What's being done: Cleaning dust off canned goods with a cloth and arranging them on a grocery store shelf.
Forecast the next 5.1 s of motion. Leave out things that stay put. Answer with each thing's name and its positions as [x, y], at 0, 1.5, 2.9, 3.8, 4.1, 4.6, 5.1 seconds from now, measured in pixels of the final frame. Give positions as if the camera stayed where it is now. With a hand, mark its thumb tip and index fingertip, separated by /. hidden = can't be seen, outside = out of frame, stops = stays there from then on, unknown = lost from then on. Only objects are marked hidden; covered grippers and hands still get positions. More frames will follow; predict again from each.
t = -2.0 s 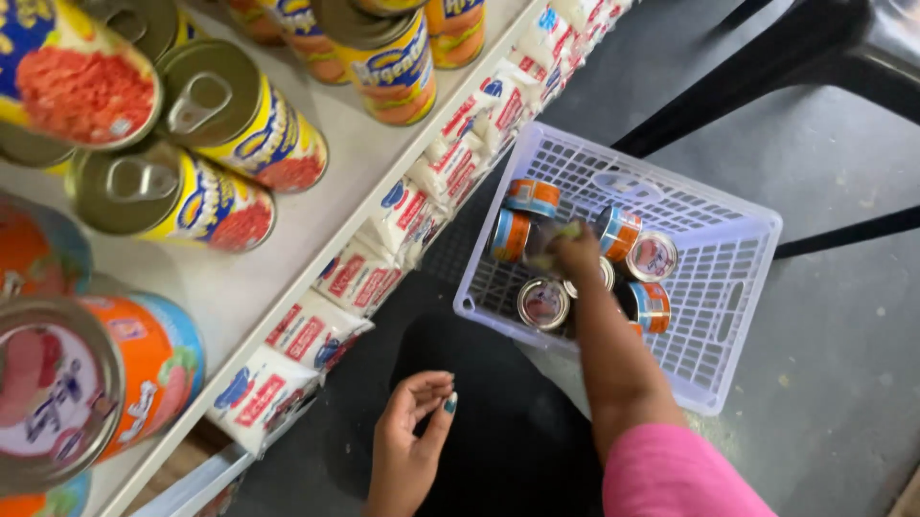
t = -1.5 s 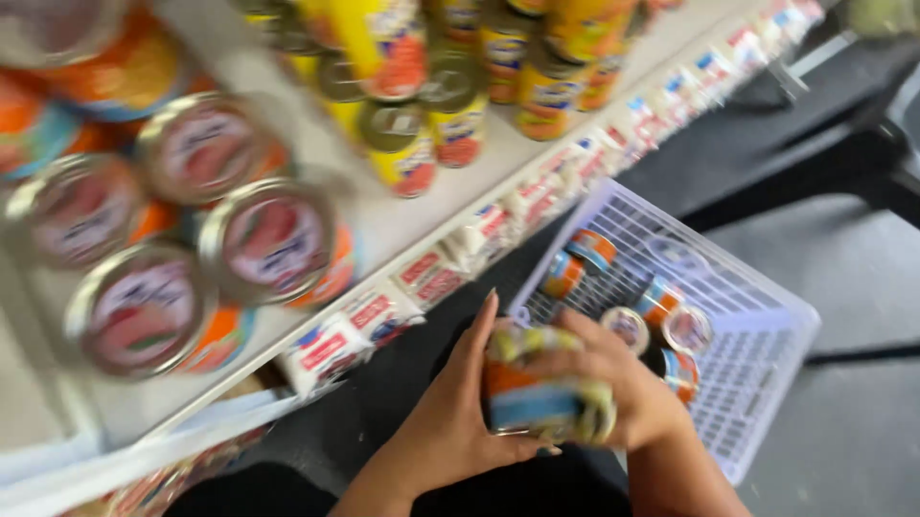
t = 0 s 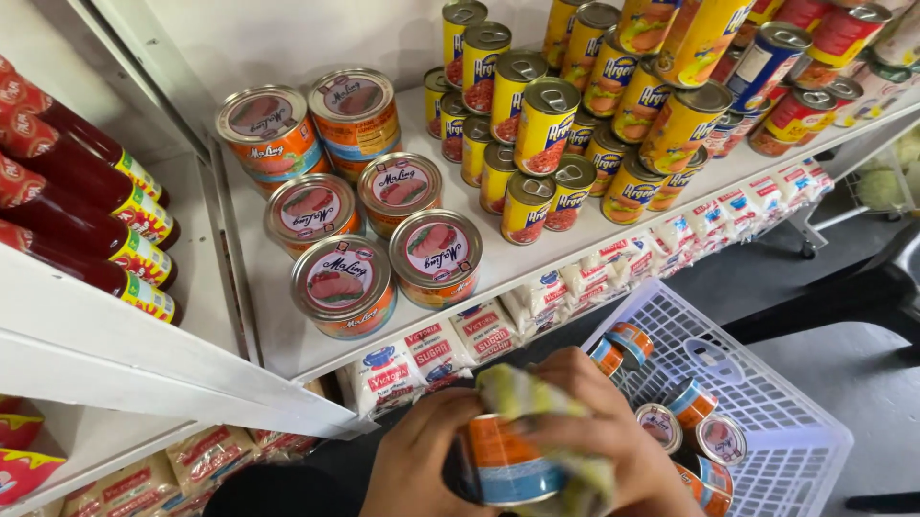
yellow-green striped cloth: [553, 424] [533, 392] [474, 367] [426, 274] [454, 254] [442, 247] [442, 239]
orange MaLing luncheon meat can: [506, 460] [461, 420] [394, 285] [382, 215] [321, 179] [295, 185] [290, 175]
left hand: [494, 495]/[484, 409] [448, 478]/[404, 396] [310, 285]/[381, 271] [324, 284]/[259, 219] [294, 234]/[267, 200] [255, 218]/[239, 206] [276, 201]/[230, 187]
right hand: [555, 500]/[520, 436] [511, 467]/[515, 349] [441, 363]/[402, 237] [396, 288]/[398, 210] [339, 245]/[333, 178] [326, 243]/[322, 163] [329, 245]/[303, 171]

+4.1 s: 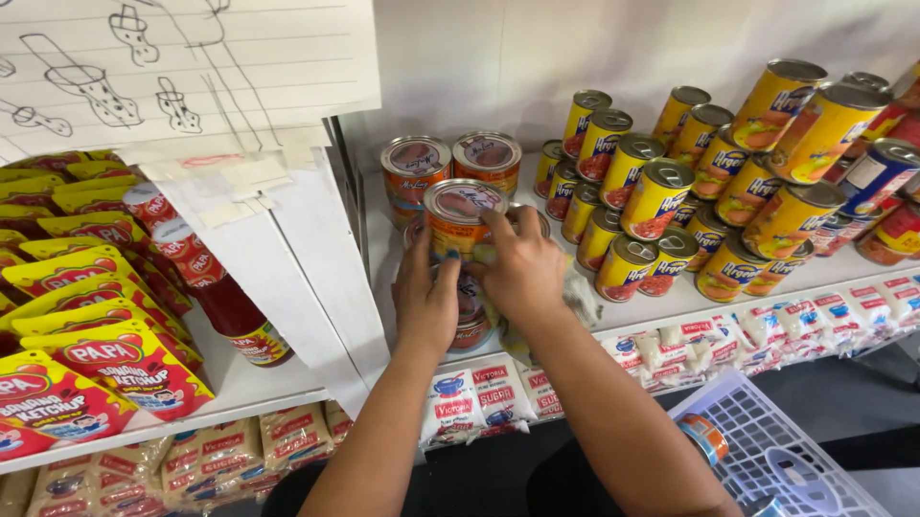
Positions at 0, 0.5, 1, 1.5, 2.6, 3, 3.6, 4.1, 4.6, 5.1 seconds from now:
yellow-green striped cloth: [575, 299] [568, 290] [571, 283] [627, 390] [671, 434] [709, 460] [745, 459] [579, 403] [568, 428] [565, 431]
orange MaLing luncheon meat can: [464, 218] [445, 219] [444, 210] [453, 213] stops
orange MaLing luncheon meat can: [681, 439] [681, 439] [681, 439] [681, 439] [674, 431] [685, 441] [602, 466] [518, 423] [512, 424] [512, 438]
left hand: [454, 254]/[432, 226] [436, 236]/[409, 227] [451, 227]/[409, 211] [600, 399]/[605, 353] [582, 512]/[583, 473] [607, 495]/[611, 460] [624, 453]/[590, 387] [541, 432]/[525, 382] [519, 424]/[517, 379] [513, 427]/[520, 386]
right hand: [475, 273]/[488, 218] [468, 269]/[483, 204] [473, 269]/[471, 208] [638, 432]/[659, 372] [666, 424]/[693, 445] [713, 439]/[716, 443] [759, 440]/[676, 389] [569, 440]/[593, 373] [576, 516]/[551, 455] outside/[558, 471]

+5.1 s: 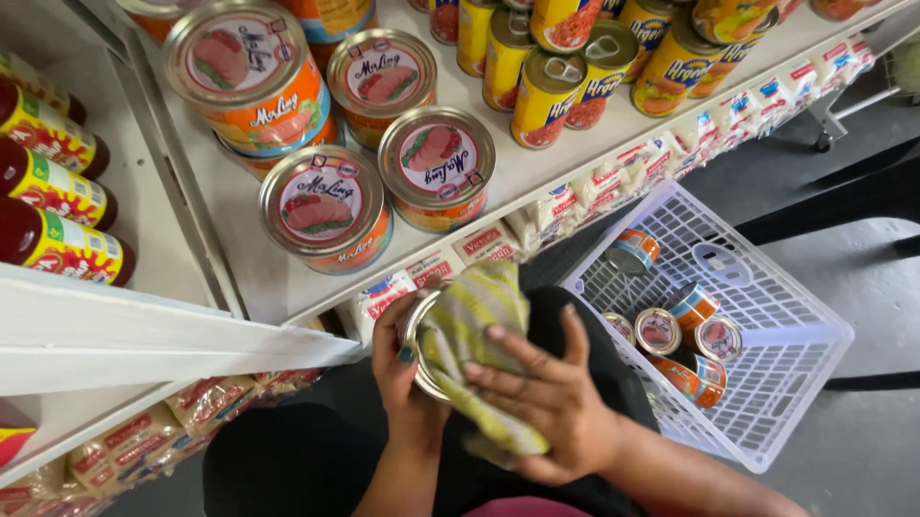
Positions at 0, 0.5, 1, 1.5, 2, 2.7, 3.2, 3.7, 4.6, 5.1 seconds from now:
yellow-green striped cloth: [477, 345] [529, 351] [540, 321] [566, 270] [524, 285] [568, 345] [543, 322] [522, 285] [525, 252] [528, 272]
orange MaLing luncheon meat can: [434, 342] [472, 344] [497, 352] [531, 363] [488, 336] [490, 349] [487, 330] [424, 315] [436, 265] [461, 299]
left hand: [417, 355]/[420, 297] [446, 362]/[440, 301] [480, 364]/[471, 299] [476, 368]/[495, 301] [464, 301]/[472, 263] [456, 295]/[481, 266] [428, 284]/[472, 261] [438, 411]/[358, 286] [459, 324]/[412, 211] [492, 338]/[437, 247]
right hand: [512, 449]/[478, 390] [551, 406]/[525, 338] [548, 374]/[535, 315] [613, 355]/[583, 279] [565, 453]/[537, 315] [533, 425]/[506, 389] [555, 317]/[531, 298] [495, 376]/[478, 333] [539, 287]/[503, 238] [531, 288]/[504, 276]

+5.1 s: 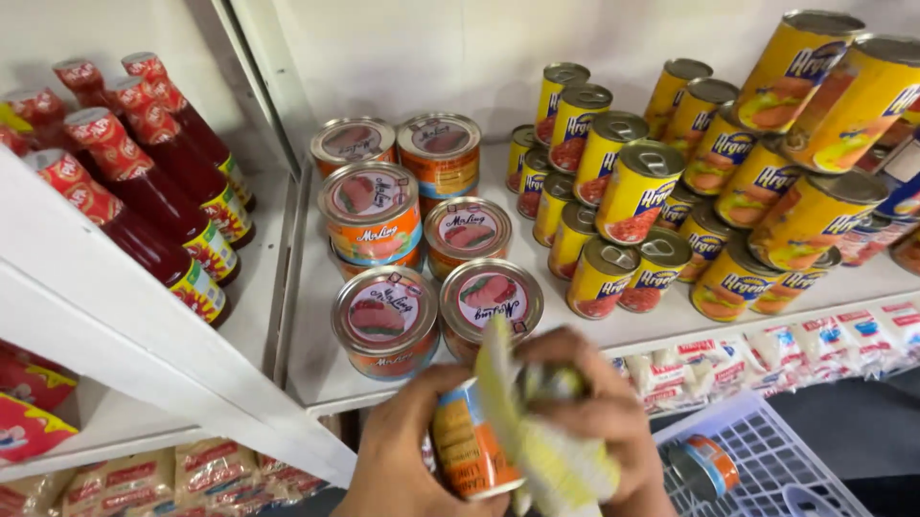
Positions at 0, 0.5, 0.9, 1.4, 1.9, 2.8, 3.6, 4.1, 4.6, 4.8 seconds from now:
yellow-green striped cloth: [546, 431] [518, 435] [482, 441] [493, 450] [550, 394] [510, 480] [536, 493] [619, 313] [605, 286] [609, 288]
orange MaLing luncheon meat can: [477, 438] [452, 428] [422, 430] [449, 358] [367, 365] [467, 355] [468, 400] [473, 226] [453, 208] [454, 208]
left hand: [500, 494]/[470, 380] [487, 480]/[456, 378] [446, 492]/[438, 383] [429, 429]/[400, 339] [319, 395]/[355, 340] [482, 455]/[377, 303] [406, 456]/[441, 392] [408, 235]/[366, 186] [392, 235]/[388, 199] [385, 232]/[388, 198]
right hand: [544, 448]/[522, 428] [506, 463]/[499, 406] [470, 465]/[455, 414] [447, 452]/[475, 372] [603, 368]/[648, 365] [517, 419]/[531, 298] [478, 511]/[527, 386] [475, 281]/[484, 217] [463, 250]/[462, 213] [468, 245]/[464, 213]

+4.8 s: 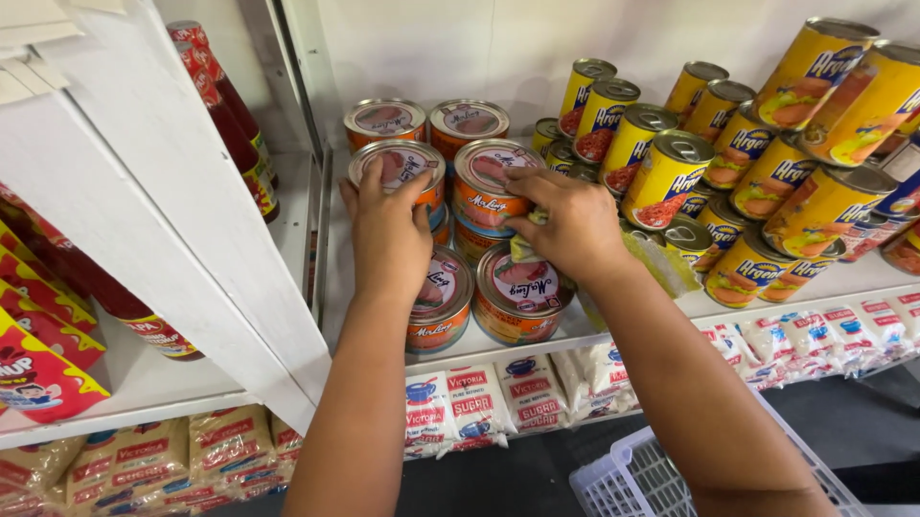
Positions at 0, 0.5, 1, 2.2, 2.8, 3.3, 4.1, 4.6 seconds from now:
yellow-green striped cloth: [647, 266] [641, 270] [615, 290] [722, 452] [675, 402] [616, 422] [653, 407] [651, 417]
orange MaLing luncheon meat can: hidden hidden hidden [703, 450] [625, 429] [584, 454] [600, 428] [607, 445]
left hand: [424, 209]/[431, 175] [426, 217]/[436, 183] [417, 226]/[432, 186] [695, 448]/[724, 431] [639, 456]/[623, 411] [585, 466]/[588, 418] [606, 454]/[595, 388] [620, 471]/[614, 411]
right hand: [508, 224]/[508, 191] [512, 219]/[511, 198] [581, 277]/[605, 245] [721, 454]/[733, 421] [675, 452]/[667, 383] [613, 466]/[603, 410] [649, 454]/[653, 387] [650, 473]/[649, 405]

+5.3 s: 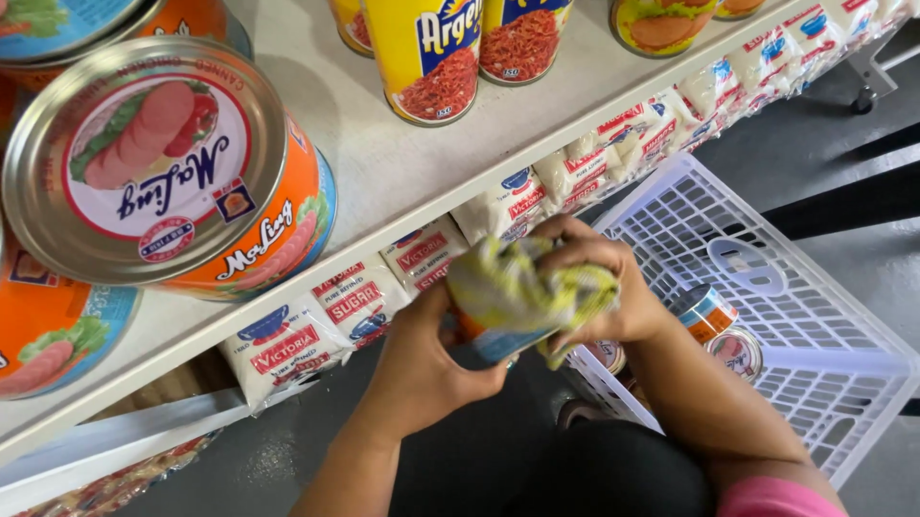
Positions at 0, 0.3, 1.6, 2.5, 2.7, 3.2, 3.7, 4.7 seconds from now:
yellow-green striped cloth: [532, 290] [508, 316] [461, 244] [551, 279] [461, 316] [486, 341] [574, 355] [24, 504]
orange MaLing luncheon meat can: [493, 325] [483, 342] [425, 286] [493, 289] [453, 362] [446, 355] [443, 434] outside
left hand: [502, 364]/[484, 288] [502, 386]/[489, 289] [427, 277]/[423, 269] [409, 286]/[460, 256] [397, 292]/[458, 272] [400, 288]/[470, 267] [366, 361]/[455, 332] outside
right hand: [555, 344]/[540, 275] [530, 377]/[512, 314] [465, 348]/[433, 298] [544, 276]/[548, 222] [508, 366]/[465, 335] [503, 338]/[484, 327] [588, 359]/[644, 314] outside

